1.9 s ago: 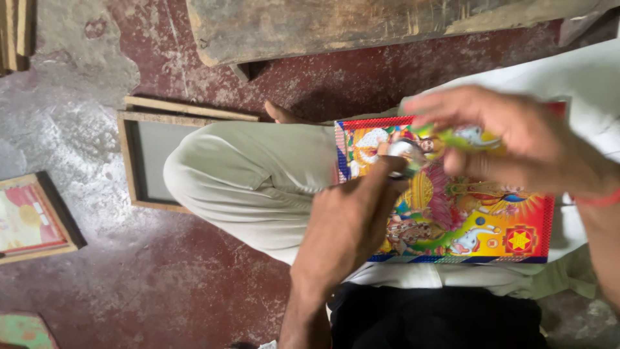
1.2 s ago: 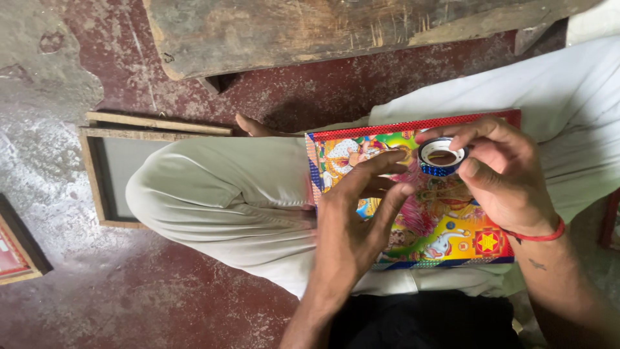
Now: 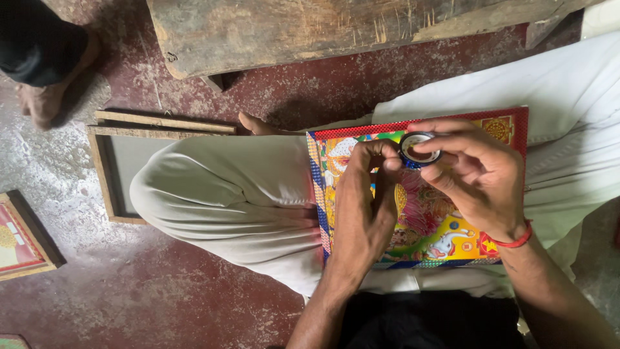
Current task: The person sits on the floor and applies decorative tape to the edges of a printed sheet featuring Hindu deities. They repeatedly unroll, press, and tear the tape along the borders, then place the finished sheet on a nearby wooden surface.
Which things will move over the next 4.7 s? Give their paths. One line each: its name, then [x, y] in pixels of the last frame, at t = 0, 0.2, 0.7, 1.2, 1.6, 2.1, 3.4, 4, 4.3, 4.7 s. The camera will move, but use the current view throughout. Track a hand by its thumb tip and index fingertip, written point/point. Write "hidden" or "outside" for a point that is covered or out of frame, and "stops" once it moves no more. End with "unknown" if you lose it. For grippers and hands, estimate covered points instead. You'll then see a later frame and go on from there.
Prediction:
framed Hindu deity picture: [419, 190] [419, 190] [419, 190] [419, 190] [419, 190] [432, 197] [454, 192] [454, 196] [460, 200] [468, 205]
blue decorative tape roll: [418, 149] [414, 161] [473, 167] [575, 143] [577, 130] [605, 124] outside outside outside outside
left hand: [393, 163]/[392, 157] [385, 174]/[385, 168] [349, 183]/[354, 188] [315, 172]/[314, 171] [316, 154]/[317, 159] [316, 158]/[319, 156] [336, 184]/[337, 166] [340, 189]/[334, 168] [347, 195]/[338, 179] [359, 198]/[352, 185]
right hand: [425, 169]/[421, 145] [418, 181]/[423, 160] [469, 183]/[476, 174] [555, 142]/[575, 137] [545, 131]/[569, 127] [571, 126]/[599, 118] [619, 126]/outside outside outside outside

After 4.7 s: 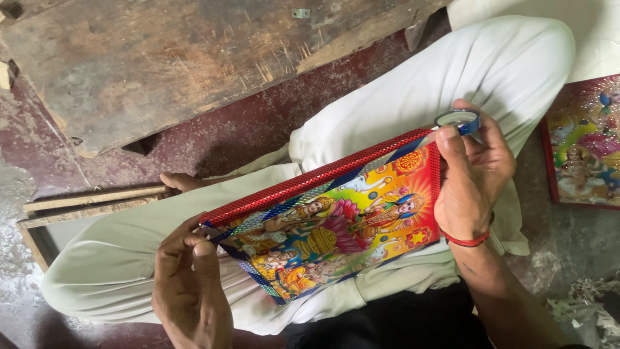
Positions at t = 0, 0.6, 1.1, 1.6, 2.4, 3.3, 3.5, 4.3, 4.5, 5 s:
framed Hindu deity picture: [331, 215] [334, 217] [333, 214] [331, 214] [323, 229] [324, 234] stops
blue decorative tape roll: [457, 122] [459, 120] [457, 120] [454, 119] hidden hidden hidden hidden hidden [424, 135]
left hand: [204, 244]/[203, 231] [208, 244]/[207, 234] [208, 242]/[209, 233] [209, 237]/[208, 230] [187, 246]/[196, 241] [194, 248]/[195, 247] [194, 247]/[195, 247] [204, 244]/[197, 247] [205, 245]/[197, 248] [205, 244]/[198, 229]
right hand: [444, 134]/[461, 106] [451, 130]/[463, 106] [449, 128]/[463, 105] [443, 128]/[458, 103] [409, 151]/[404, 134] [422, 150]/[405, 135] [426, 153]/[407, 137] [429, 152]/[409, 138] [426, 153]/[407, 137] [432, 145]/[415, 138]

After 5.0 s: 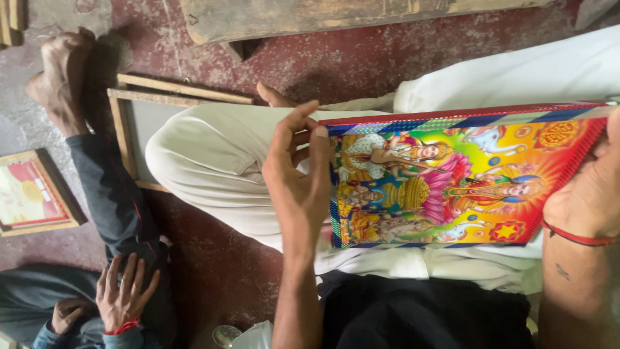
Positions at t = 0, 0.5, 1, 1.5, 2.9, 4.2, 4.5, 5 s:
framed Hindu deity picture: [448, 177] [449, 180] [449, 182] [448, 184] [461, 187] [512, 213] [555, 219] outside
blue decorative tape roll: [613, 103] outside outside outside outside outside outside outside
left hand: [320, 134]/[316, 114] [338, 133]/[332, 123] [333, 137]/[328, 129] [329, 141]/[326, 131] [341, 153]/[337, 134] [590, 155]/[565, 138] outside outside
right hand: outside/[592, 105] outside outside outside outside outside outside outside

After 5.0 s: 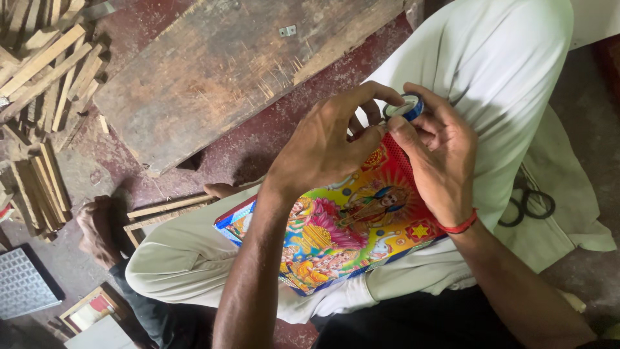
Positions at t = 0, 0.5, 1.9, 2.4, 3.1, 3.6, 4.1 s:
framed Hindu deity picture: [334, 213] [315, 217] [277, 207] [285, 221] [276, 216] stops
blue decorative tape roll: [403, 109] [385, 107] [315, 77] [333, 89] [322, 80] stops
small razor blade: [287, 31] [287, 31] hidden [327, 129] [321, 128] [321, 121] [321, 121]
left hand: [380, 130]/[396, 100] [371, 135]/[376, 118] [309, 99]/[313, 87] [325, 111]/[323, 96] [315, 102]/[317, 90] [312, 100]/[311, 85] [315, 98]/[311, 82]
right hand: [393, 124]/[405, 89] [389, 125]/[388, 87] [346, 91]/[348, 73] [332, 136]/[329, 123] [316, 135]/[311, 119] [310, 132]/[307, 116] [313, 124]/[310, 109]

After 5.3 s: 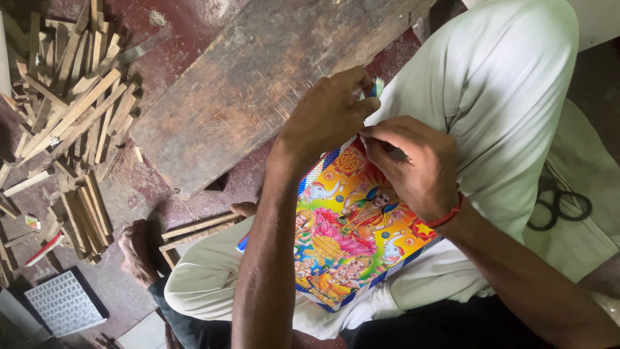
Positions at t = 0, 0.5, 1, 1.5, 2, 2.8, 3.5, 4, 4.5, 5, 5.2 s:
framed Hindu deity picture: [344, 223] [346, 220] [345, 220] [339, 219] [338, 220] [327, 219] [333, 208] [330, 211] [333, 213] [349, 210] [344, 215]
blue decorative tape roll: [374, 90] [353, 78] [340, 79] [314, 93] [296, 108] [204, 199] [202, 203] [200, 204] [196, 208] [198, 222] [189, 236]
small razor blade: [360, 135] [372, 126] [346, 134] [327, 141] [299, 155] hidden hidden hidden hidden hidden hidden
left hand: [375, 105]/[367, 93] [357, 92]/[350, 85] [339, 91]/[336, 87] [310, 102]/[316, 98] [286, 117]/[298, 114] [195, 203]/[211, 202] [193, 204]/[205, 205] [191, 207]/[206, 204] [188, 211]/[203, 210] [186, 230]/[204, 225] [177, 242]/[196, 235]
right hand: [370, 141]/[369, 128] [383, 131]/[372, 118] [366, 136]/[352, 122] [353, 140]/[342, 127] [341, 146]/[324, 134] [243, 214]/[257, 204] [200, 285]/[195, 284] [196, 293]/[190, 291] [271, 192]/[283, 190] [341, 208]/[336, 206] [327, 207]/[321, 203]

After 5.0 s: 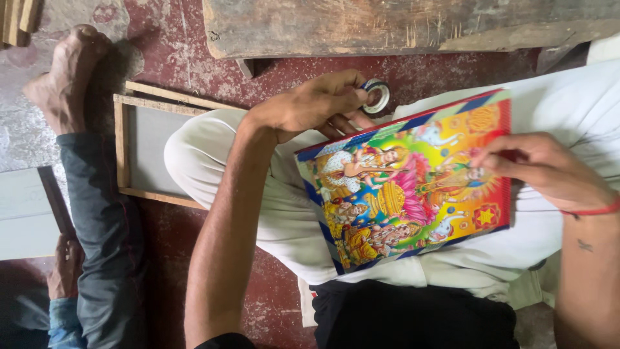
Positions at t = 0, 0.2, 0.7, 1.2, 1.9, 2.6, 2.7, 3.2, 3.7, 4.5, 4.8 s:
framed Hindu deity picture: [407, 180] [403, 183] [467, 180] [416, 172] [417, 158] stops
blue decorative tape roll: [374, 96] [363, 104] [357, 212] [347, 202] [359, 168] [455, 114] [462, 115] [486, 116] [503, 121] [488, 126] [491, 126]
left hand: [361, 97]/[362, 104] [356, 102]/[358, 109] [356, 232]/[357, 217] [354, 217]/[348, 199] [367, 183]/[363, 173] [448, 130]/[455, 107] [451, 129]/[459, 108] [486, 117]/[473, 95] [492, 135]/[482, 114] [482, 141]/[466, 121] [480, 144]/[470, 112]
right hand: [488, 171]/[478, 167] [477, 163]/[467, 156] [458, 112]/[440, 114] [417, 117]/[407, 118] outside [452, 143]/[441, 108] [458, 138]/[449, 109] [502, 130]/[499, 118] [486, 152]/[507, 130] [474, 156]/[497, 133] [479, 158]/[498, 136]

